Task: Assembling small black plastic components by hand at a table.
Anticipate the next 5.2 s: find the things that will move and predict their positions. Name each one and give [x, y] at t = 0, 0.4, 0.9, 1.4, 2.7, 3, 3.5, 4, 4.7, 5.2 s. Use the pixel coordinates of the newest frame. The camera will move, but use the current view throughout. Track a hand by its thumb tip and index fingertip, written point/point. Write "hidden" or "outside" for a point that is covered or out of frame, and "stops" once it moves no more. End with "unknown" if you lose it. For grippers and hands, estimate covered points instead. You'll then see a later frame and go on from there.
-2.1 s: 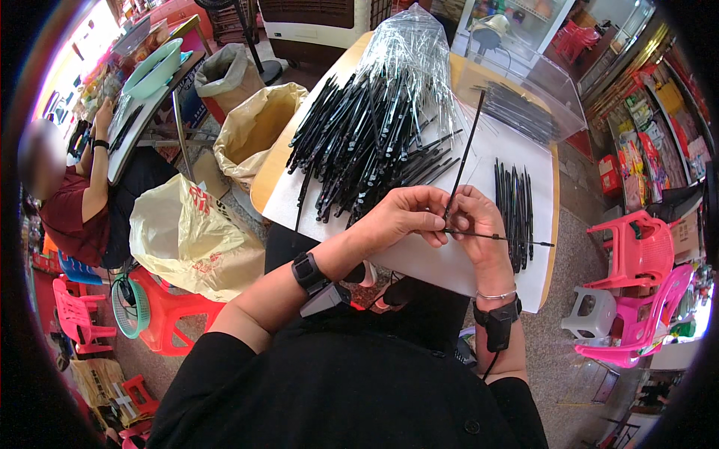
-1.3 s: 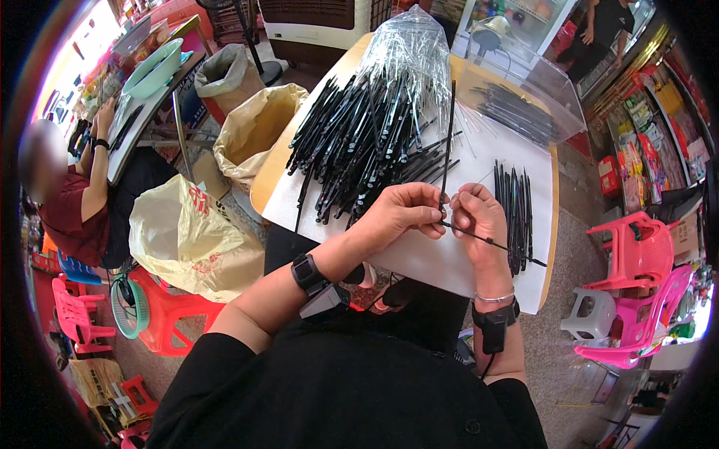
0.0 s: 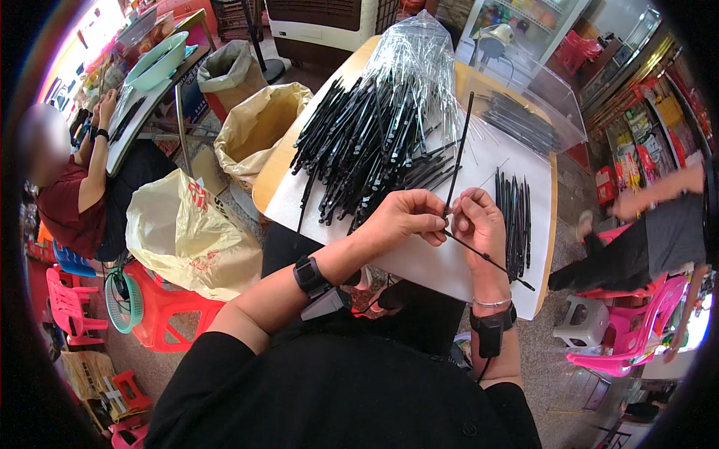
black hinged umbrella rib: [447, 210] [448, 211] [447, 210] [444, 210] [441, 205] [432, 199] [445, 207] stops
left hand: [441, 220]/[444, 213] [442, 222]/[444, 215] [441, 221]/[443, 213] [441, 223]/[440, 214] [437, 214]/[442, 204] [430, 198]/[433, 190] [439, 217]/[443, 212] stops
right hand: [467, 198]/[465, 196] [468, 198]/[466, 197] [465, 200]/[463, 198] [464, 199]/[459, 200] [474, 195]/[466, 196] [483, 193]/[474, 196] [475, 196]/[471, 195] [465, 204]/[463, 203] stops

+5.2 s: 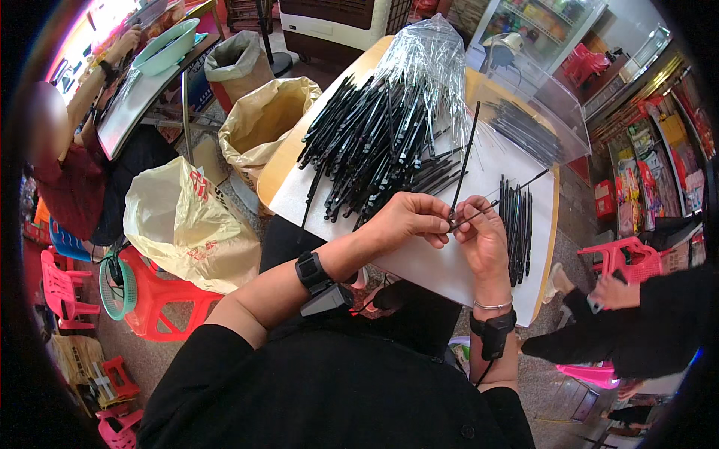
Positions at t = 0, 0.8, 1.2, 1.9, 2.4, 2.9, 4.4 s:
black hinged umbrella rib: [453, 211] [452, 214] [454, 216] [453, 212] [440, 199] [438, 200] [463, 200]
left hand: [445, 224]/[448, 218] [445, 225]/[450, 219] [446, 230]/[452, 222] [446, 228]/[453, 216] [443, 213]/[436, 212] [451, 214]/[446, 217] [462, 209]/[456, 212]
right hand: [469, 206]/[471, 203] [469, 205]/[467, 205] [467, 207]/[466, 206] [471, 206]/[470, 204] [466, 210]/[460, 204] [465, 209]/[466, 201] [479, 205]/[487, 187]

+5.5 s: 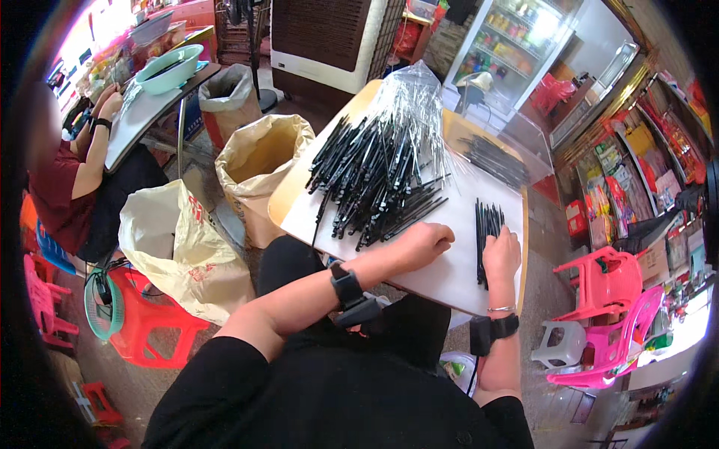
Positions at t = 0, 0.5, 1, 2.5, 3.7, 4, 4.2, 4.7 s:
black hinged umbrella rib: hidden [427, 217] [424, 224] [441, 227] [436, 217] stops
thin silver wire: hidden hidden hidden hidden [459, 219] [470, 234] [471, 242] [466, 240]
left hand: [447, 246]/[449, 239] [402, 235]/[402, 232] [410, 229]/[408, 222] [437, 235]/[439, 234] [433, 222]/[434, 221] stops
right hand: [494, 239]/[503, 233] [447, 238]/[452, 231] [449, 237]/[451, 231] [456, 194]/[458, 193] [464, 233]/[458, 232] [475, 257]/[472, 253] [475, 270]/[472, 266] [494, 243]/[487, 238]

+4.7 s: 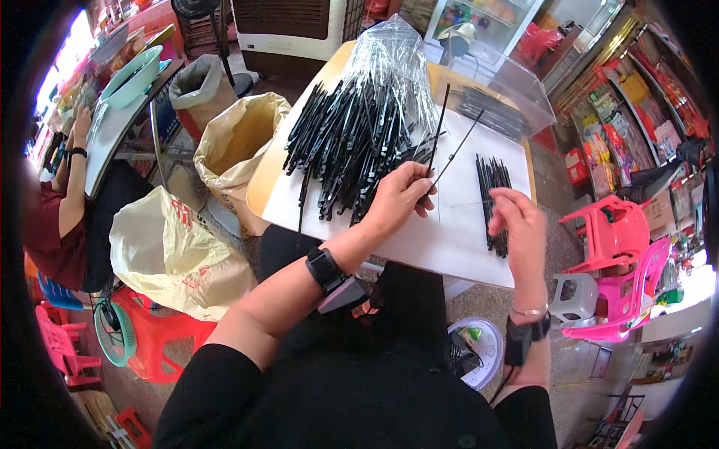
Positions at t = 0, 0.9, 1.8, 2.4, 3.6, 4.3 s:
black hinged umbrella rib: [430, 174] [441, 182] [443, 191] [438, 190] [442, 193] [443, 194]
thin silver wire: [470, 203] [466, 171] [470, 168] [466, 172] [470, 165] [468, 165]
left hand: [428, 181]/[429, 179] [437, 195]/[443, 180] [440, 201]/[448, 185] [436, 198]/[441, 186] [439, 204]/[445, 189] [440, 205]/[446, 189]
right hand: [501, 204]/[492, 199] [469, 169]/[466, 160] [465, 173]/[462, 162] [476, 170]/[473, 163] [464, 171]/[460, 166] [462, 173]/[458, 169]

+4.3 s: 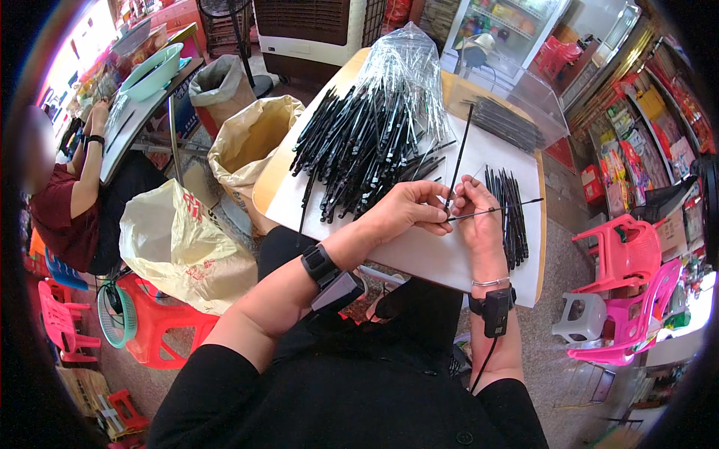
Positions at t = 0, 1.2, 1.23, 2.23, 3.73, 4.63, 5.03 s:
left hand: [444, 213]/[451, 198] [448, 216]/[451, 216] [447, 217]/[451, 215] [445, 215]/[455, 202] [446, 212]/[452, 200] [445, 224]/[457, 213] [446, 224]/[456, 218]
right hand: [469, 183]/[465, 178] [463, 184]/[459, 180] [464, 184]/[460, 179] [466, 183]/[461, 180] [471, 181]/[467, 176] [465, 185]/[458, 181] [458, 187]/[451, 186]

